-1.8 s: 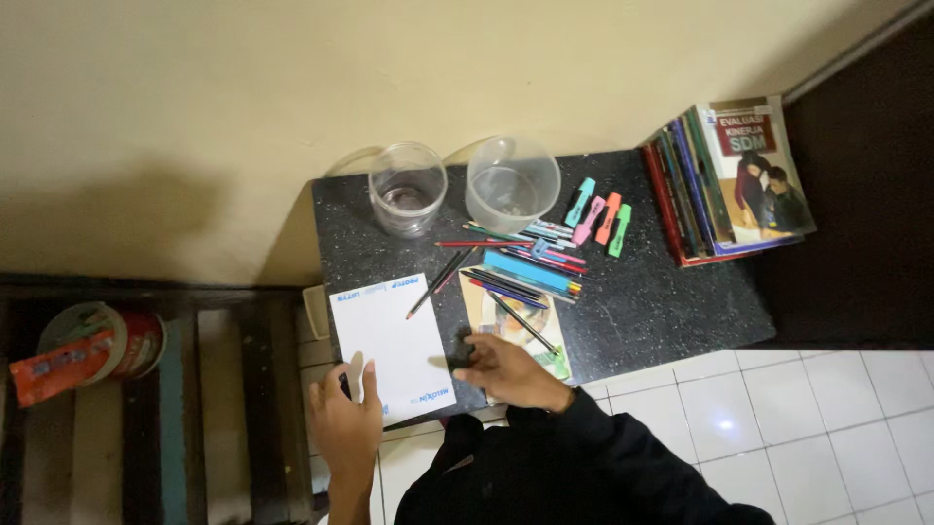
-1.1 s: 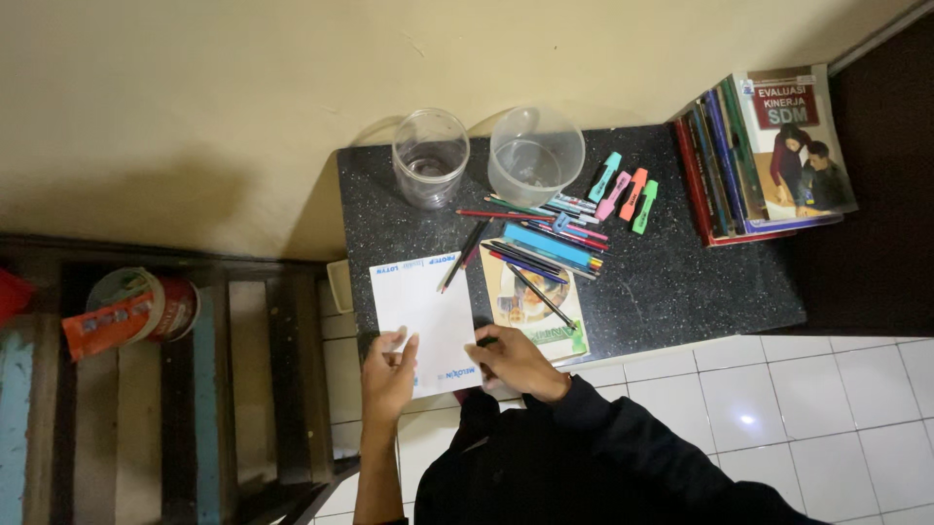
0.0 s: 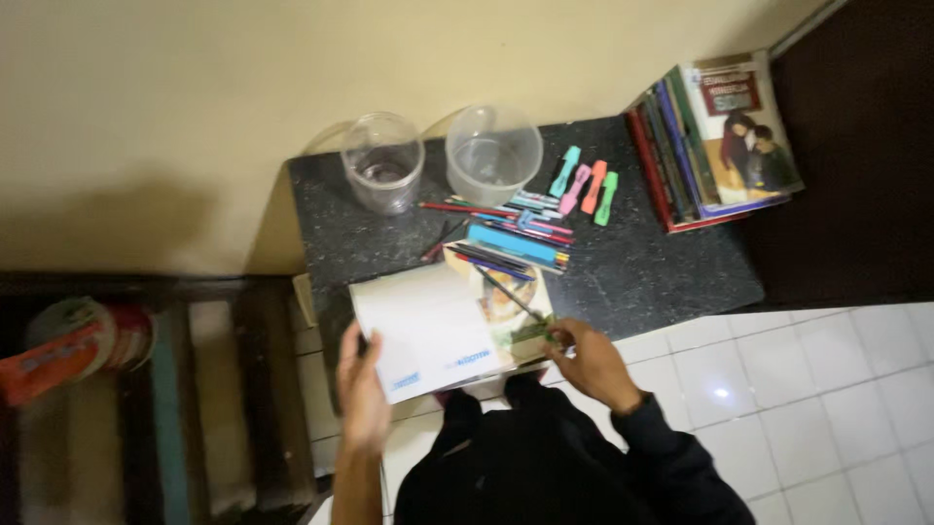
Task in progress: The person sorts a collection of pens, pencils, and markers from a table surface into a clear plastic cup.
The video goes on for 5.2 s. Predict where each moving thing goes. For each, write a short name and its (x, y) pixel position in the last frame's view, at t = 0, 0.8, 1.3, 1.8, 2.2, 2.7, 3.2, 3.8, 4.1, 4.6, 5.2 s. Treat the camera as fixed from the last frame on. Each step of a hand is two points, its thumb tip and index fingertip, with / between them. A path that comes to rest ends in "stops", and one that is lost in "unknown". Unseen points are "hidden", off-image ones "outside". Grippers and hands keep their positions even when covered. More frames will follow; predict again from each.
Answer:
white paper sheet with blue logos: (425, 331) (428, 319) (427, 317) (425, 314) (430, 311) (426, 303) (419, 298) (419, 306) (418, 305) (415, 299) (407, 272)
Antikun notepad with green and cream cover: (509, 303) (514, 303) (554, 311) (594, 318) (596, 289) (567, 281) (576, 277) (590, 275) (591, 274) (631, 273) (567, 280)
blue plastic ruler: (514, 244) (514, 244) (514, 244) (506, 241) (500, 249) (511, 235) (505, 246) (548, 279) (551, 269) (566, 269) (566, 269)
left hand: (378, 333)/(373, 310) (401, 343)/(395, 331) (415, 349)/(386, 340) (426, 347)/(361, 327) (411, 342)/(394, 334) (415, 339)/(400, 329) (408, 335)/(393, 321) (420, 342)/(405, 322) (418, 342)/(405, 322) (415, 345)/(402, 327) (417, 334)/(389, 308)
right hand: (540, 346)/(550, 324) (532, 344)/(537, 340) (597, 308)/(595, 298) (646, 306)/(639, 299) (664, 292)/(653, 291) (598, 321)/(599, 312) (601, 319)/(594, 313) (604, 323)/(598, 317) (604, 324)/(597, 316) (633, 321)/(621, 313) (610, 311)/(595, 300)

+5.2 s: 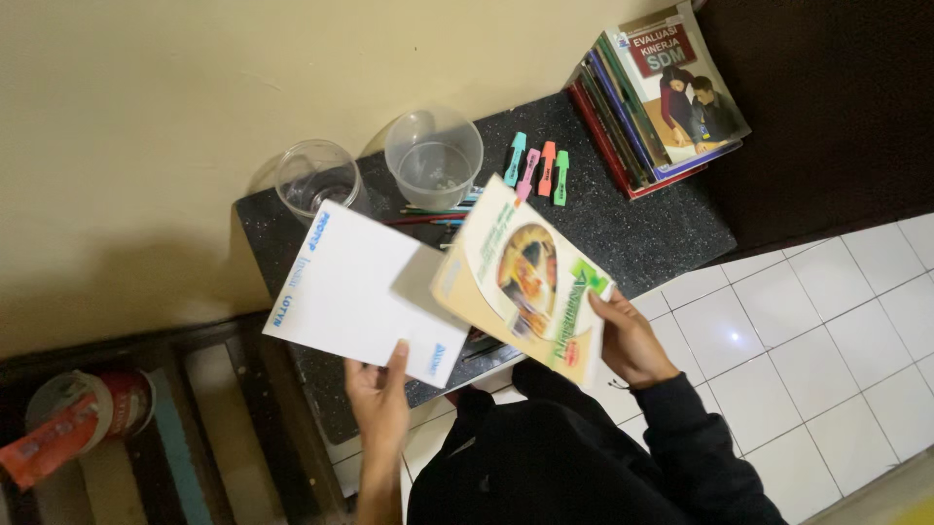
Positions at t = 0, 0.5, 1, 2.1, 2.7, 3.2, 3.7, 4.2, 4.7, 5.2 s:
white paper sheet with blue logos: (372, 293) (370, 315) (386, 364) (386, 364) (386, 364) (386, 364) (386, 364) (352, 350) (323, 369) outside
Antikun notepad with green and cream cover: (525, 279) (502, 352) (490, 392) (514, 369) (434, 380) (365, 400) (261, 442) (301, 420) (316, 382) (370, 364)
left hand: (401, 349)/(372, 328) (387, 360)/(374, 355) (447, 390)/(455, 386) (440, 395)/(499, 356) (361, 433)/(389, 387) (285, 414)/(311, 368) (251, 403)/(282, 362) (251, 398)/(285, 356) (269, 400)/(305, 358) (311, 377)/(354, 349)
right hand: (590, 297)/(576, 288) (562, 274)/(541, 274) (510, 298)/(491, 271) (568, 322)/(542, 321) (513, 347)/(511, 320) (482, 322)/(454, 333) (448, 337)/(475, 282) (467, 302)/(479, 273) (513, 267)/(511, 250) (564, 348)/(551, 320)

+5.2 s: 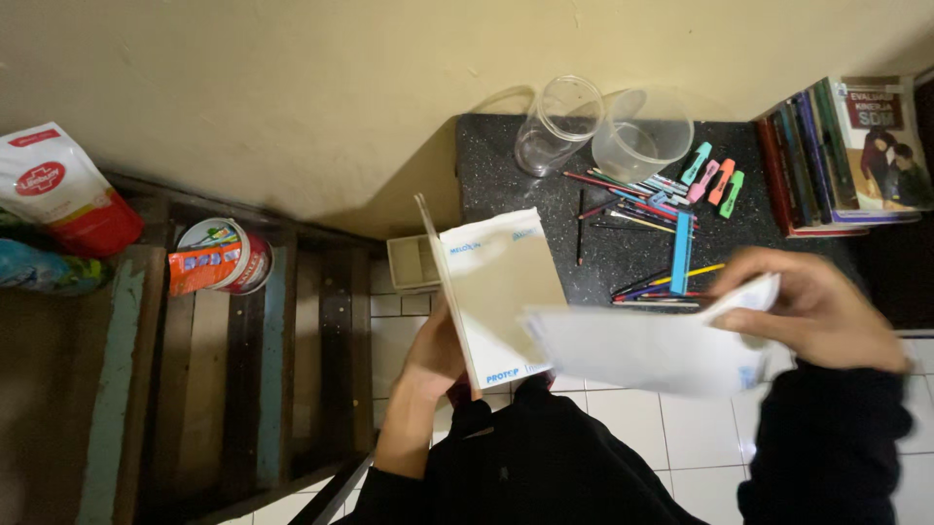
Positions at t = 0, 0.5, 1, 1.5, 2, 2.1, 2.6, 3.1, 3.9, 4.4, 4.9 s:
white paper sheet with blue logos: (652, 346) (615, 322) (588, 305) (566, 274) (575, 276) (586, 277) (593, 295) (603, 296) (589, 294) (585, 286) (591, 278)
Antikun notepad with green and cream cover: (493, 303) (559, 350) (530, 311) (507, 302) (476, 317) (484, 318) (505, 318) (512, 322) (515, 316) (512, 313) (533, 307)
left hand: (445, 295)/(478, 287) (521, 330)/(521, 295) (505, 317)/(504, 291) (537, 321)/(462, 268) (463, 327)/(475, 313) (450, 330)/(484, 318) (443, 321)/(489, 310) (432, 327)/(483, 306) (417, 322)/(481, 307) (423, 312)/(479, 298) (513, 317)/(495, 274)
right hand: (722, 325)/(713, 299) (571, 306)/(558, 263) (615, 277)/(601, 281) (562, 310)/(553, 296) (606, 291)/(597, 269) (616, 289)/(608, 270) (616, 297)/(608, 281) (602, 310)/(629, 252) (612, 306)/(621, 278) (603, 321)/(608, 284) (598, 320)/(599, 282)

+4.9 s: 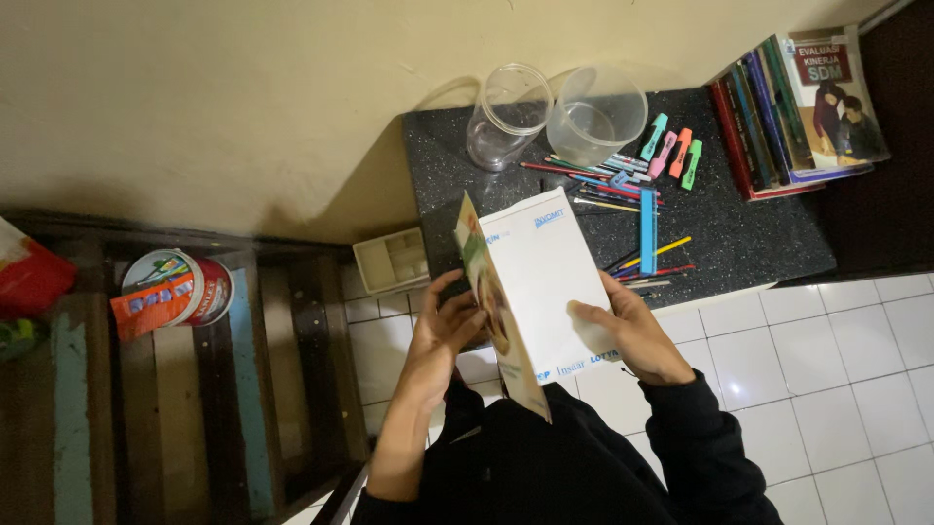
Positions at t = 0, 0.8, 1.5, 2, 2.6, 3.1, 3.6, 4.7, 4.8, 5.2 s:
Antikun notepad with green and cream cover: (505, 303) (532, 336) (548, 358) (544, 359) (544, 355) (544, 340) (527, 312) (528, 291) (530, 288) (534, 284)
left hand: (484, 318)/(463, 273) (498, 330)/(500, 303) (516, 338)/(524, 316) (514, 339)/(518, 315) (514, 335)/(519, 309) (509, 325)/(514, 305) (486, 306)/(490, 287) (489, 304)/(494, 278) (492, 309)/(495, 280) (497, 322)/(493, 289)
right hand: (571, 310)/(569, 270) (581, 301)/(585, 254) (589, 278)/(578, 257) (588, 279)/(576, 277) (602, 274)/(590, 256) (618, 274)/(615, 243) (601, 312)/(583, 308) (597, 310)/(584, 308) (599, 308)/(585, 304) (603, 307)/(590, 302)

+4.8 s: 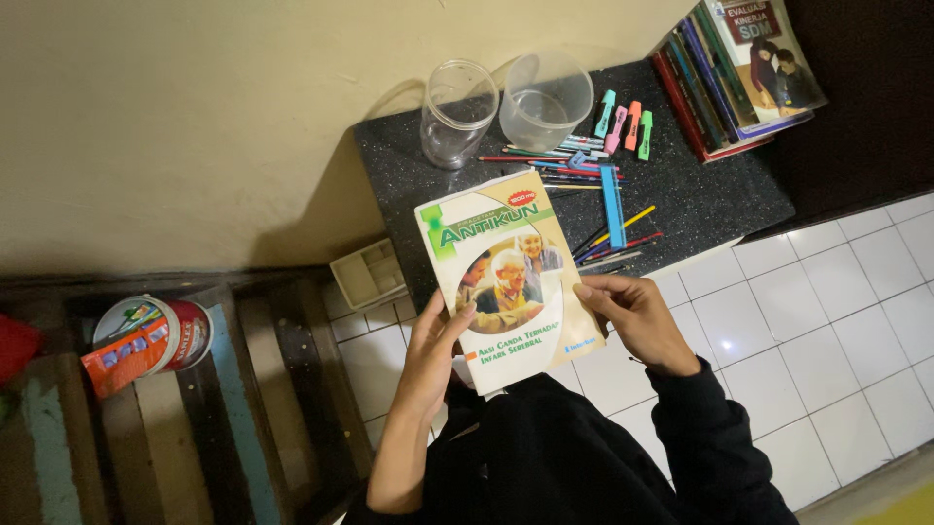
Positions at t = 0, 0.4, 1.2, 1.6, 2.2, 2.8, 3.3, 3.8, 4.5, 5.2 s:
Antikun notepad with green and cream cover: (509, 281) (514, 277) (532, 260) (565, 228) (662, 166) (749, 129) (805, 65) (816, 51) (807, 52) (795, 49)
left hand: (473, 309)/(474, 278) (480, 321)/(474, 287) (496, 321)/(486, 280) (527, 288)/(517, 250) (630, 225)/(607, 193) (707, 186)/(678, 162) (774, 105)/(743, 80) (797, 131)/(799, 99) (786, 132)/(789, 98) (775, 133)/(780, 100)
right hand: (581, 293)/(567, 290) (585, 291)/(573, 287) (607, 278)/(593, 271) (639, 252)/(622, 244) (747, 203)/(716, 188) (817, 178)/(794, 152) (837, 130)/(835, 111) (803, 137)/(842, 104) (802, 130)/(825, 101) (800, 129)/(812, 100)

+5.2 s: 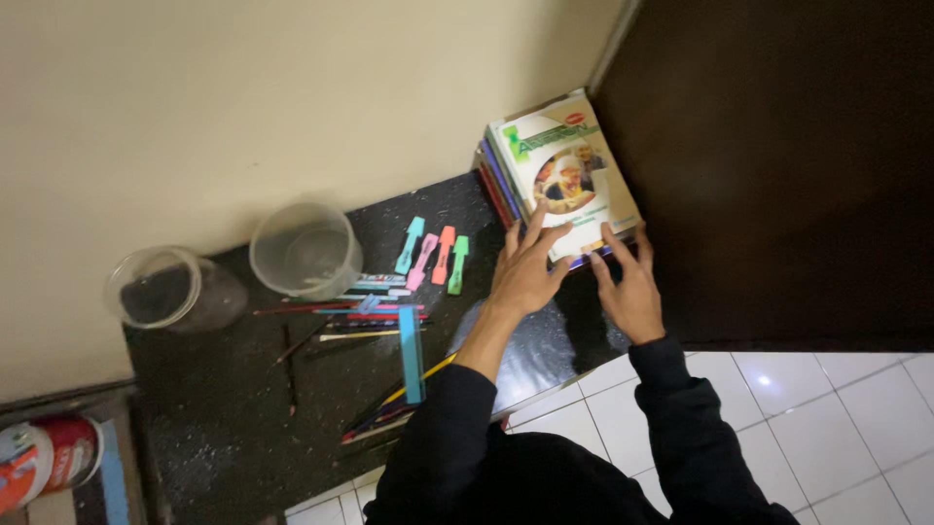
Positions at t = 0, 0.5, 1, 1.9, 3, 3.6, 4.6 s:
left hand: (569, 263)/(571, 226) (534, 288)/(535, 253) (181, 459)/(157, 460) (226, 431)/(192, 432) (227, 425)/(201, 411) (233, 414)/(213, 411) (250, 402)/(250, 394)
right hand: (592, 259)/(604, 226) (608, 270)/(630, 232) (612, 319)/(619, 308) (589, 319)/(600, 308) (570, 359)/(603, 358) (597, 353)/(628, 367) (229, 353)/(236, 289)

